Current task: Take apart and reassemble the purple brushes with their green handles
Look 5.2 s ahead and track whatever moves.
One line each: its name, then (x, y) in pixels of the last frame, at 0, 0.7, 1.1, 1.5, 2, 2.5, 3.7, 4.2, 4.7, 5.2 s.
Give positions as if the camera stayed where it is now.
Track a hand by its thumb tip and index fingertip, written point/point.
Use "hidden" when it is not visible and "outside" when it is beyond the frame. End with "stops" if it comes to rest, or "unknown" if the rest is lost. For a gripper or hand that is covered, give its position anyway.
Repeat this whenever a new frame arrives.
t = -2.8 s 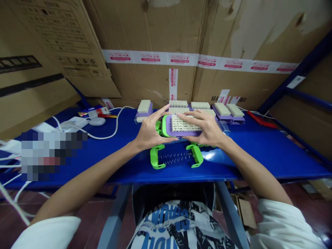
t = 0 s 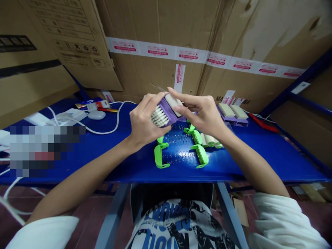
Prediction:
purple brush with cream bristles: (164, 113) (174, 115) (182, 119) (166, 110) (170, 117) (166, 118) (151, 97) (168, 89) (162, 98) (157, 106)
white lint roller: (174, 104) (178, 107) (181, 111) (175, 104) (181, 112) (180, 115) (177, 108) (184, 90) (169, 104) (156, 116)
clear plastic cover: hidden hidden hidden hidden (227, 111) (188, 114) (179, 107) (185, 91) (170, 105) (156, 117)
left hand: (174, 124)/(169, 96) (175, 138)/(174, 102) (177, 138)/(174, 99) (173, 126)/(168, 93) (170, 125)/(173, 104) (168, 120)/(174, 102) (163, 115)/(172, 97) (151, 111)/(149, 99) (149, 106)/(151, 101) (153, 119)/(154, 103)
right hand: (172, 107)/(166, 90) (187, 126)/(170, 109) (217, 135)/(177, 93) (241, 118)/(239, 118) (226, 123)/(228, 103) (181, 124)/(185, 98) (163, 117)/(168, 96) (174, 89)/(184, 82) unknown

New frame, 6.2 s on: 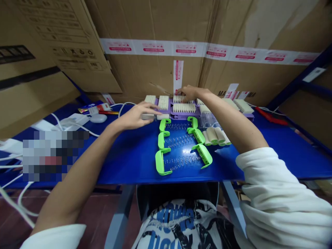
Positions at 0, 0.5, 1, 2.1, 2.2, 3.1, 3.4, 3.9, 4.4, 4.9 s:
purple brush with cream bristles: (183, 99) (185, 78) (214, 101) (206, 112) (202, 114) (190, 118) (145, 78) (167, 107) (173, 116) (171, 119)
green handle with spring: (163, 124) (162, 124) (154, 110) (159, 116) (163, 115) (167, 126) (143, 107) hidden hidden hidden
white lint roller: (226, 137) (226, 137) (226, 137) (226, 137) (226, 137) (226, 137) (226, 137) (233, 138) (200, 104) (182, 107)
left hand: (154, 121)/(162, 116) (160, 134)/(166, 128) (156, 118)/(152, 112) (165, 124)/(167, 110) (170, 127)/(173, 106) (185, 135)/(174, 104) (147, 99)/(141, 84) (172, 123)/(161, 100) (177, 129)/(171, 98) (172, 128)/(171, 99)
right hand: (182, 105)/(175, 95) (186, 80)/(184, 64) (220, 104)/(218, 86) (211, 115)/(197, 106) (208, 118)/(193, 109) (195, 126)/(190, 109) (225, 124)/(223, 113) (232, 138)/(231, 133) (199, 113)/(193, 93) (182, 113)/(175, 96)

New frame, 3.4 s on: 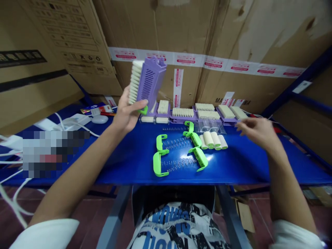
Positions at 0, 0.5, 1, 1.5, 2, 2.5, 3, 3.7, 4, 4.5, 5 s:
purple brush with cream bristles: (147, 83) (167, 111) (172, 119) (170, 121) (167, 120) (164, 121) (160, 112) (170, 118) (163, 115) (185, 88) (181, 102)
white lint roller: (223, 142) (228, 142) (196, 109) (179, 111) (179, 111) (179, 110) (171, 98) (183, 111) (174, 109) (201, 84) hidden
clear plastic cover: (220, 127) (220, 127) (220, 127) (220, 127) (220, 127) (220, 127) (220, 127) (186, 104) (176, 108) (202, 84) hidden
left hand: (148, 102)/(143, 89) (170, 126)/(161, 104) (175, 132)/(171, 103) (170, 130)/(170, 103) (174, 135)/(172, 104) (173, 139)/(171, 110) (170, 131)/(160, 92) (169, 127)/(168, 106) (162, 122)/(163, 101) (155, 109)/(145, 93) (158, 125)/(149, 104)
right hand: (220, 129)/(219, 118) (228, 142)/(226, 138) (195, 116)/(190, 99) (180, 116)/(174, 100) (184, 124)/(171, 97) (187, 123)/(170, 118) (217, 92)/(213, 97) (193, 113)/(189, 93) (176, 116)/(176, 99) (194, 83)/(196, 77) (190, 97)/(194, 99)

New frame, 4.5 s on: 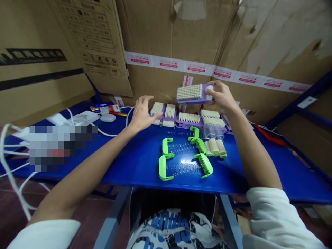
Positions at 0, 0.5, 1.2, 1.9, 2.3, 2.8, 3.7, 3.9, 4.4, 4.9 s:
purple brush with cream bristles: (193, 95) (186, 108) (188, 111) stops
purple brush with cream bristles: (189, 120) (189, 120) (189, 120) (185, 119) (183, 116) (249, 93) (262, 117) (263, 123) (222, 129) (235, 134)
green handle with spring: (195, 133) (195, 133) (195, 133) (195, 133) (195, 133) (195, 133) (190, 122) (175, 93) (161, 94) (183, 123)
left hand: (163, 113)/(154, 97) (164, 128)/(156, 107) (160, 127)/(154, 106) (160, 128)/(154, 104) (161, 128)/(156, 104) (160, 143)/(167, 143) (182, 130)/(192, 116) (174, 108)/(173, 81) (166, 105)/(163, 85) (187, 139)/(191, 110)
right hand: (203, 91)/(204, 86) (196, 104)/(200, 105) (192, 110)/(194, 106) (187, 125)/(182, 108) (185, 123)/(179, 110) (252, 89)/(254, 80) (222, 117)/(236, 96) (214, 123)/(224, 101) (201, 134)/(205, 110) (198, 140)/(199, 115)

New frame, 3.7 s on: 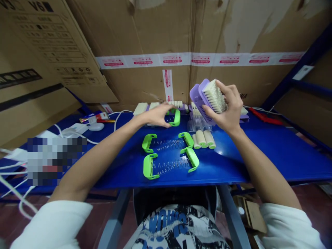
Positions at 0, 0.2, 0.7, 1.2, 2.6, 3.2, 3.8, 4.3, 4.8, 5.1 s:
purple brush with cream bristles: (209, 100) (199, 107) (186, 118) (184, 123) (148, 106) (161, 117) (166, 129) (166, 130) stops
green handle with spring: (175, 118) (143, 90) (124, 94) (157, 120) (155, 126) hidden hidden hidden hidden hidden
white lint roller: (210, 140) (210, 140) (210, 140) (210, 140) (210, 140) (210, 140) (181, 124) (178, 124) (176, 124) (177, 128)
left hand: (169, 127)/(177, 111) (147, 106)/(143, 79) (133, 105)/(129, 84) (166, 136)/(166, 105) (151, 116)/(151, 103) (168, 133)/(158, 102) (165, 134)/(166, 113) (165, 132)/(170, 115) (166, 137)/(169, 115) (169, 143)/(171, 117)
right hand: (201, 107)/(212, 82) (193, 115)/(198, 90) (180, 128)/(177, 103) (178, 135)/(171, 109) (212, 129)/(223, 135) (206, 137)/(219, 143) (178, 129)/(174, 114) (179, 128)/(172, 115) (180, 133)/(168, 113) (180, 142)/(164, 124)

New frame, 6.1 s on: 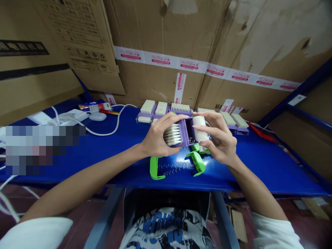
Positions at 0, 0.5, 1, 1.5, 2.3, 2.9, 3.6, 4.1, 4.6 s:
purple brush with cream bristles: (176, 133) (177, 135) (178, 137) (176, 135) (177, 134) (181, 135) (172, 142) (178, 148) (179, 147)
green handle with spring: hidden hidden hidden hidden hidden hidden (158, 164) (173, 171) (174, 168)
white lint roller: (200, 129) (198, 132) (201, 136) (199, 135) (202, 134) (214, 116) (211, 114) (203, 123) (196, 128)
left hand: (182, 143)/(190, 117) (181, 143)/(190, 119) (184, 144)/(189, 119) (184, 151)/(189, 122) (182, 146)/(191, 119) (186, 151)/(191, 118) (177, 147)/(191, 120) (186, 161)/(195, 133) (187, 159)/(192, 136)
right hand: (200, 143)/(196, 127) (201, 148)/(193, 131) (207, 150)/(199, 135) (201, 154)/(184, 133) (206, 151)/(196, 140) (210, 132)/(214, 107) (212, 125)/(212, 108) (203, 133)/(202, 118) (195, 139)/(193, 124)

